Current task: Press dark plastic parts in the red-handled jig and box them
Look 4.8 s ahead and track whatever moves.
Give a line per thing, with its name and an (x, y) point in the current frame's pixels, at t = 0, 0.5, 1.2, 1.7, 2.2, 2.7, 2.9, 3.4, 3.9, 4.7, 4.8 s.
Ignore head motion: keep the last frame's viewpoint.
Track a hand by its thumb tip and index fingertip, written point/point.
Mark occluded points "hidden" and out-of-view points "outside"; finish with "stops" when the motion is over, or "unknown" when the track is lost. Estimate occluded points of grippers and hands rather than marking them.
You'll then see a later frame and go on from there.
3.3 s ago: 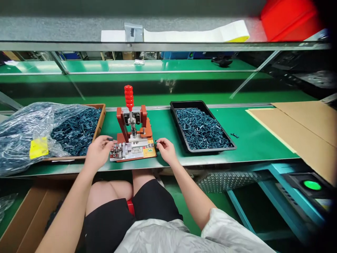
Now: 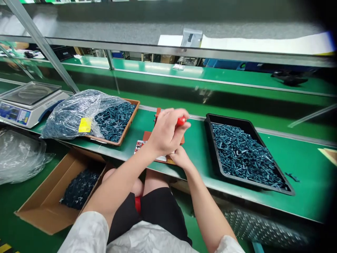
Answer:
large red press lever: (180, 122) (181, 97) stops
small red-tipped toggle clamp: (142, 144) (143, 138) (133, 141) stops
dark plastic stem: hidden hidden hidden hidden hidden hidden hidden (232, 152) (196, 159) (178, 152) (177, 151)
dark teal plastic part: hidden hidden hidden hidden hidden hidden hidden (110, 126) (145, 141) (160, 147) (159, 147)
left hand: (190, 118)/(191, 114) (151, 135)/(151, 134) (137, 151)/(133, 144) (115, 179)/(119, 179) (98, 157)/(99, 153) (115, 131)/(114, 131) (114, 130)/(113, 130) (111, 128)/(111, 124) (143, 143)/(144, 140) (158, 147)/(159, 148) (159, 147)/(159, 148)
right hand: (168, 150)/(164, 149) (165, 150)/(163, 147) (170, 151)/(167, 150) (155, 183)/(147, 175) unknown

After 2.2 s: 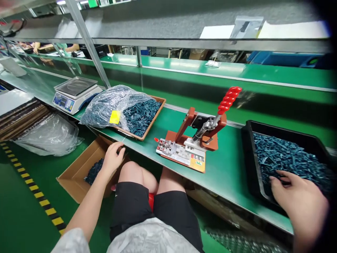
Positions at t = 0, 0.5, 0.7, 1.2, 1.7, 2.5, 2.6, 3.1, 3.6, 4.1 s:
dark plastic stem: hidden hidden hidden (283, 174) (228, 172) (206, 160) (204, 158) (201, 158) hidden hidden
dark teal plastic part: hidden hidden hidden (136, 123) (170, 142) (185, 150) (184, 150) hidden hidden hidden
left hand: (123, 149)/(124, 146) (139, 128)/(138, 128) (139, 126)/(138, 126) (137, 124)/(137, 121) (168, 144)/(169, 141) (183, 150)/(182, 151) (183, 150)/(183, 151) (183, 151)/(184, 152) (184, 156)/(184, 150) (184, 154)/(184, 151)

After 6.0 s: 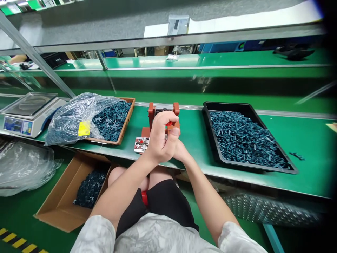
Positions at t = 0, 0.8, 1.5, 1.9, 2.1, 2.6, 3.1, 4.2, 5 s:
large red press lever: (170, 125) (167, 91) stops
small red-tipped toggle clamp: (142, 142) (141, 143) (141, 143) (132, 141) stops
dark plastic stem: hidden hidden hidden hidden hidden hidden hidden (196, 146) (176, 145)
left hand: (175, 131)/(178, 121) (172, 93)/(179, 90) (145, 142)/(145, 143) (133, 136)/(136, 142) (136, 146)/(131, 141) (130, 181)/(134, 182) (94, 164)/(95, 160) (109, 125)/(112, 122) (154, 142)/(156, 142)
right hand: (165, 145)/(160, 139) (166, 146)/(163, 143) (162, 146)/(158, 142) (164, 144)/(160, 142) (167, 147)/(164, 147) (149, 186)/(144, 181) (218, 144)/(223, 147) (192, 146)/(190, 146) (182, 146)/(177, 145)

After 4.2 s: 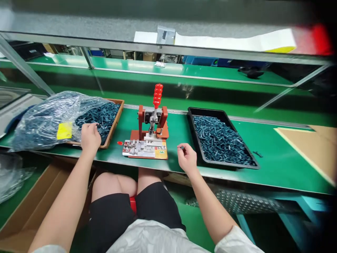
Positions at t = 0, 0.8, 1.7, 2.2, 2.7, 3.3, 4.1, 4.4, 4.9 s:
large red press lever: (157, 96) (157, 96) (157, 96) (157, 96) (157, 96) (157, 96) (156, 124) (155, 125) (158, 122)
dark plastic stem: (183, 148) (165, 147) hidden hidden hidden hidden hidden hidden hidden
dark teal plastic part: (98, 125) hidden hidden (146, 148) hidden hidden hidden hidden hidden
left hand: (95, 128)/(98, 124) (143, 145)/(146, 145) (149, 151)/(148, 147) (149, 151)/(149, 147) (130, 133)/(130, 122) (135, 120)/(134, 111) (173, 126)/(167, 120) (170, 124)/(166, 122) (176, 115)/(167, 124)
right hand: (180, 148)/(177, 148) (170, 148)/(166, 148) (153, 146)/(148, 143) (153, 147)/(149, 144) (153, 147)/(149, 144) (154, 147)/(150, 145) (156, 148)/(151, 146) (156, 148)/(149, 143) (156, 148)/(149, 141)

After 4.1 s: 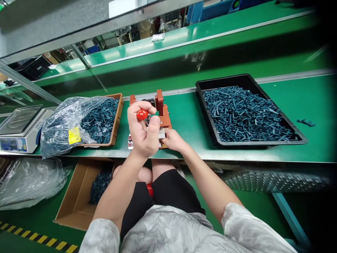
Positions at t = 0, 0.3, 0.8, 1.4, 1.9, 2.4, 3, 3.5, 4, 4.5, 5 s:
large red press lever: (142, 115) (139, 117) (141, 113) (134, 92) (140, 82) stops
left hand: (156, 115)/(152, 108) (151, 114)/(152, 111) (156, 100)/(152, 113) (144, 87)/(150, 90) (135, 126)/(134, 121) (123, 133)/(124, 143) (122, 134)/(125, 143) (123, 134)/(127, 143) (120, 135)/(126, 142) (119, 132)/(125, 142) (122, 132)/(126, 144)
right hand: (161, 137)/(156, 136) (161, 138)/(153, 134) (161, 137)/(153, 132) (161, 137)/(155, 135) (158, 137)/(155, 135) (155, 136)/(153, 135) stops

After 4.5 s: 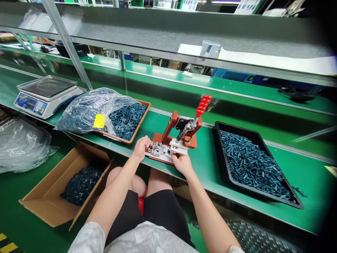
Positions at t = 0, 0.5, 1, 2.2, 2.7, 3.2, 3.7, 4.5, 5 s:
dark teal plastic part: hidden hidden hidden hidden hidden (149, 182) (108, 174) hidden hidden
dark plastic stem: hidden hidden hidden hidden hidden hidden hidden (248, 168) (231, 155)
left hand: (148, 134)/(146, 145) (150, 135)/(146, 147) (152, 137)/(153, 141) (151, 137)/(156, 140) (151, 160)/(148, 150) (149, 183)/(151, 181) (106, 173)/(107, 172) (125, 132)/(126, 128) (126, 133)/(126, 131)
right hand: (172, 152)/(170, 152) (172, 152)/(170, 151) (172, 152)/(170, 152) (172, 152)/(170, 150) (178, 164)/(176, 164) (152, 185)/(151, 185) (195, 175)/(192, 172) (245, 166)/(243, 168) (229, 159)/(228, 150)

